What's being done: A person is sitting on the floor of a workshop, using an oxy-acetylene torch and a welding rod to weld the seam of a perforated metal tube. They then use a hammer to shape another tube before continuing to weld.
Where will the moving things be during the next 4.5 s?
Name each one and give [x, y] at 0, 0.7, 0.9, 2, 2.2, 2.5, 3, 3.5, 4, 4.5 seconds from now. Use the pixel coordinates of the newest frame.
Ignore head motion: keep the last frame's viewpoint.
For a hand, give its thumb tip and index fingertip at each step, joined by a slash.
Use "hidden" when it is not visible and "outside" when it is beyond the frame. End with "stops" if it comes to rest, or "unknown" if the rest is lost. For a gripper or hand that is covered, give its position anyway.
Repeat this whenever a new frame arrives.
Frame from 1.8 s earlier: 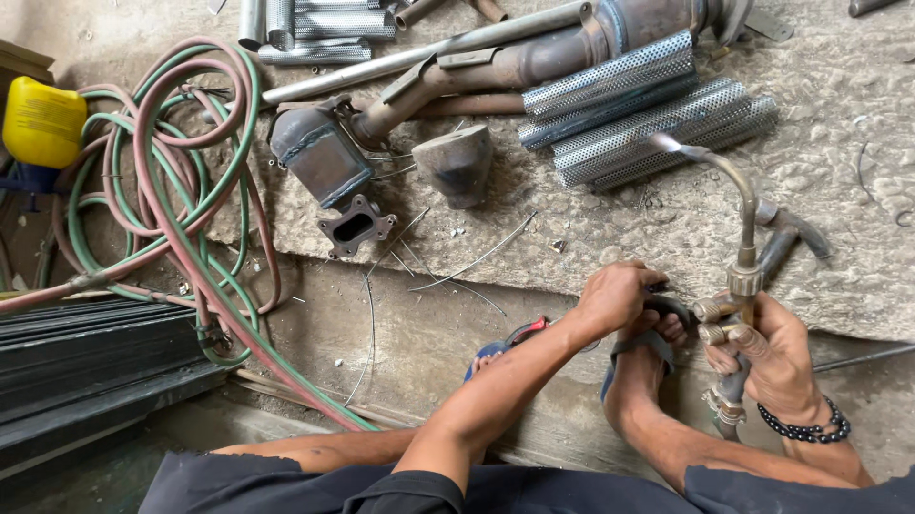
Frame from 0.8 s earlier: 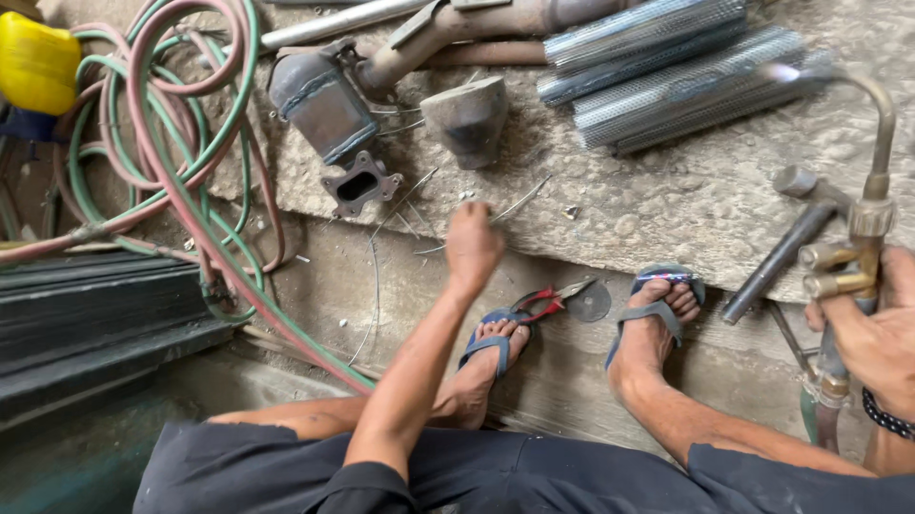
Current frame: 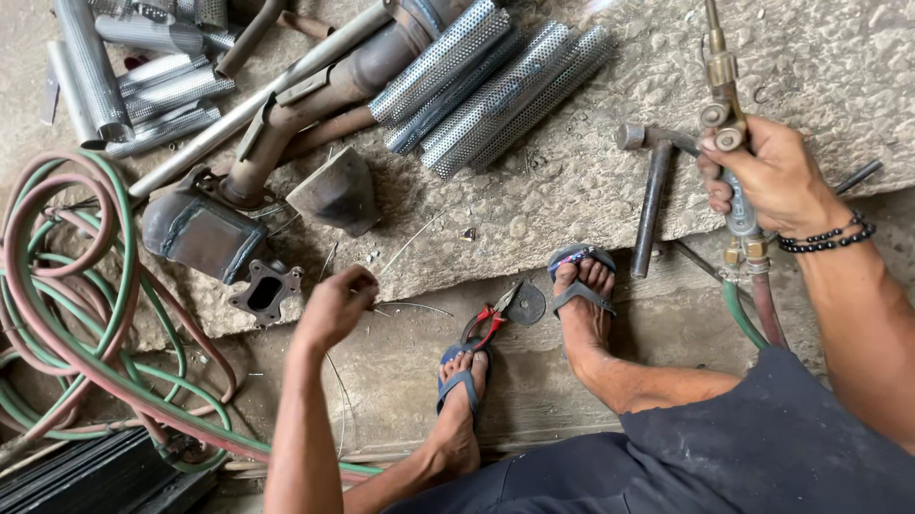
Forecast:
oxy-acetylene welding torch: [726, 111] [697, 119] [691, 119] [685, 120] stops
thin welding rod: [405, 247] [505, 77] [523, 50] [543, 48] [542, 48] [538, 52] [538, 52] [537, 54] stops
left hand: [376, 301]/[380, 294] [431, 135]/[430, 121] [445, 115]/[446, 106] [465, 98]/[469, 95] stops
right hand: [709, 156]/[709, 159] [710, 118]/[687, 164] [702, 115]/[681, 165] [694, 108]/[677, 159] stops

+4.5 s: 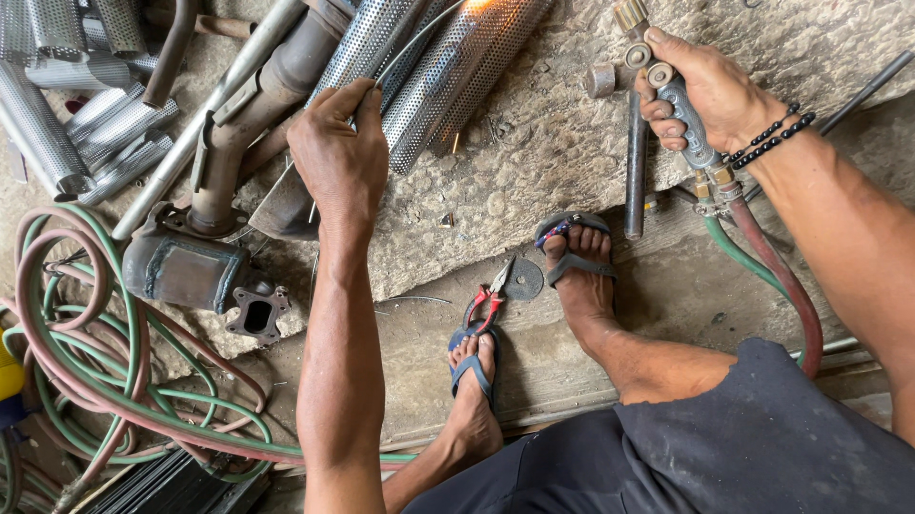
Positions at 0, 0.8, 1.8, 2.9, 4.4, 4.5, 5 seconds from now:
oxy-acetylene welding torch: [646, 59] [645, 59] [639, 65] [634, 71] [628, 77] stops
thin welding rod: [402, 50] [402, 52] [399, 59] [396, 68] [390, 79] stops
left hand: [377, 96]/[380, 90] [376, 96]/[379, 91] [375, 100]/[377, 94] [370, 109]/[371, 101] [365, 119]/[366, 110] stops
right hand: [653, 39]/[646, 102] [651, 41]/[644, 103] [645, 48]/[642, 107] [639, 54]/[638, 112] [631, 61]/[631, 119] stops

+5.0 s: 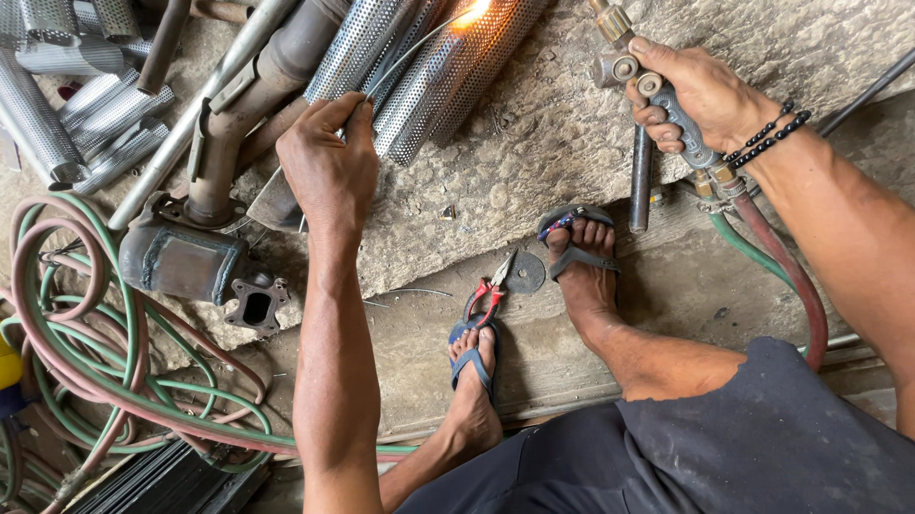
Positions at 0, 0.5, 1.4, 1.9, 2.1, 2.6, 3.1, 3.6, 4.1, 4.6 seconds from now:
oxy-acetylene welding torch: [635, 66] [631, 69] [627, 75] [625, 78] [623, 80] [620, 81] [618, 85] [609, 99] [652, 88] [555, 141]
thin welding rod: [392, 67] [391, 70] [388, 78] [387, 82] [387, 83] [385, 87] [383, 91] [305, 159] [290, 214] [323, 197]
left hand: [367, 109]/[369, 103] [367, 113]/[368, 104] [363, 121]/[365, 111] [363, 123]/[364, 114] [362, 125]/[366, 117] [360, 127]/[361, 116] [359, 131]/[360, 121] [292, 223]/[288, 202] [280, 285]/[275, 270] [305, 254]/[308, 245]
right hand: [637, 50]/[639, 112] [633, 52]/[637, 112] [630, 58]/[632, 117] [626, 63]/[630, 121] [624, 64]/[629, 121] [623, 64]/[629, 122] [619, 70]/[625, 124] [609, 172]/[609, 149] [649, 143]/[644, 106] [551, 175]/[565, 194]

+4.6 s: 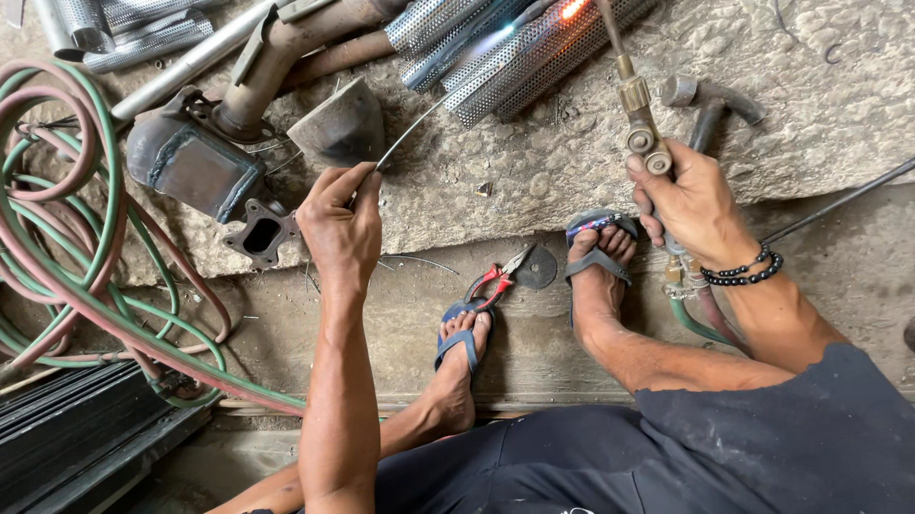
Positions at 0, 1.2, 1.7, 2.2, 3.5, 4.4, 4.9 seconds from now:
oxy-acetylene welding torch: [646, 136] [641, 139] [638, 139] [639, 138] [689, 111] [680, 113] [676, 116]
thin welding rod: [410, 128] [424, 119] [424, 119] [424, 120] [446, 93] stops
left hand: [374, 181]/[381, 172] [393, 164]/[403, 156] [394, 163]/[403, 155] [394, 162]/[402, 153] [428, 124]/[432, 118] stops
right hand: [632, 167]/[639, 188] [631, 166]/[643, 187] [629, 165]/[641, 185] [629, 165]/[642, 185] [674, 148]/[683, 162] [665, 148]/[677, 162] [662, 150]/[673, 164]

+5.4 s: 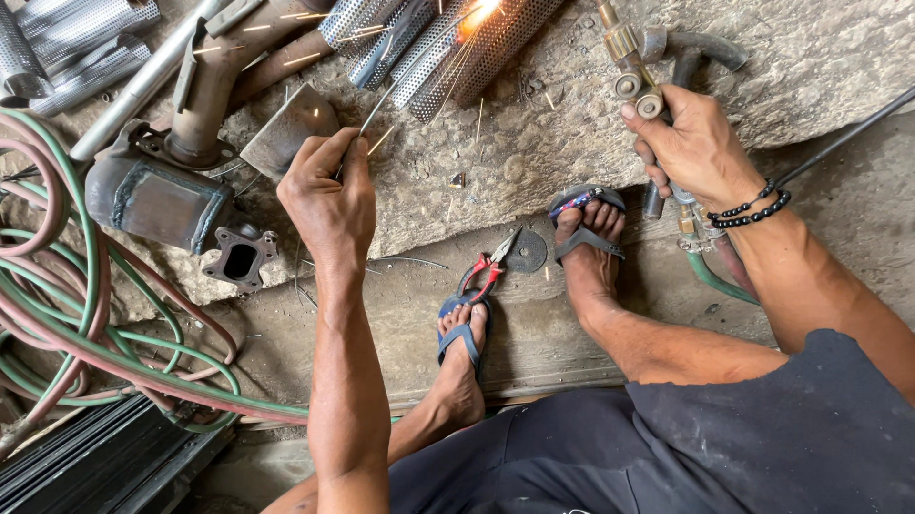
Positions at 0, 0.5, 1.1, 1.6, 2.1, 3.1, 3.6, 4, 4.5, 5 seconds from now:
oxy-acetylene welding torch: [638, 83] [633, 84] [626, 89] [626, 91] [623, 94] [620, 97] [623, 98] [656, 87] [691, 139] outside
thin welding rod: [379, 106] [381, 103] [380, 106] [377, 110] [378, 109] [376, 116] [363, 118] [309, 136] [21, 267] [59, 211]
left hand: [361, 146]/[367, 139] [361, 147]/[368, 139] [358, 152]/[365, 146] [355, 156]/[362, 150] [355, 156]/[362, 150] [355, 161]/[361, 155] [340, 168]/[345, 159] [282, 218]/[280, 205] outside outside
right hand: [626, 122]/[643, 137] [624, 123]/[641, 138] [618, 127]/[634, 142] [617, 127]/[635, 143] [614, 130]/[631, 145] [611, 134]/[629, 149] [613, 136]/[626, 147] [666, 137]/[640, 147] [727, 173]/[654, 176] [813, 303]/[772, 268]

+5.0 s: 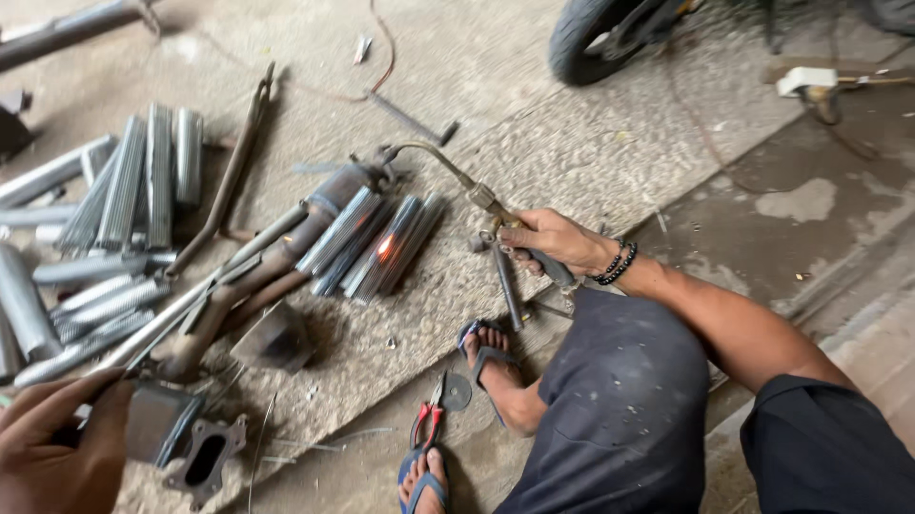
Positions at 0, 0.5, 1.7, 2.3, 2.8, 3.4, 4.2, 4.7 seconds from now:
oxy-acetylene welding torch: [503, 218] [518, 207] [559, 235] [514, 222] [534, 205] stops
thin welding rod: [150, 347] [191, 270] [184, 258] [268, 379] [308, 380] stops
red-handled pliers: [430, 414] [430, 414] [430, 414] [430, 414] [430, 414] [421, 406] [364, 361] [349, 328]
metal-handled hammer: [505, 277] [505, 277] [505, 277] [505, 277] [505, 277] [505, 277] [505, 277] [483, 263]
left hand: [121, 394]/[113, 377] [171, 327]/[163, 322] [197, 278]/[206, 269] [235, 452]/[242, 441] [323, 432]/[316, 433] [411, 439]/[405, 412] [379, 396]/[388, 367] [359, 355]/[359, 341]
right hand: [499, 245]/[499, 254] [499, 232]/[505, 242] [572, 251]/[575, 260] [513, 235]/[528, 236] [524, 215]/[555, 224] [523, 241]/[534, 230] [498, 287]/[506, 272] [495, 281]/[496, 275]

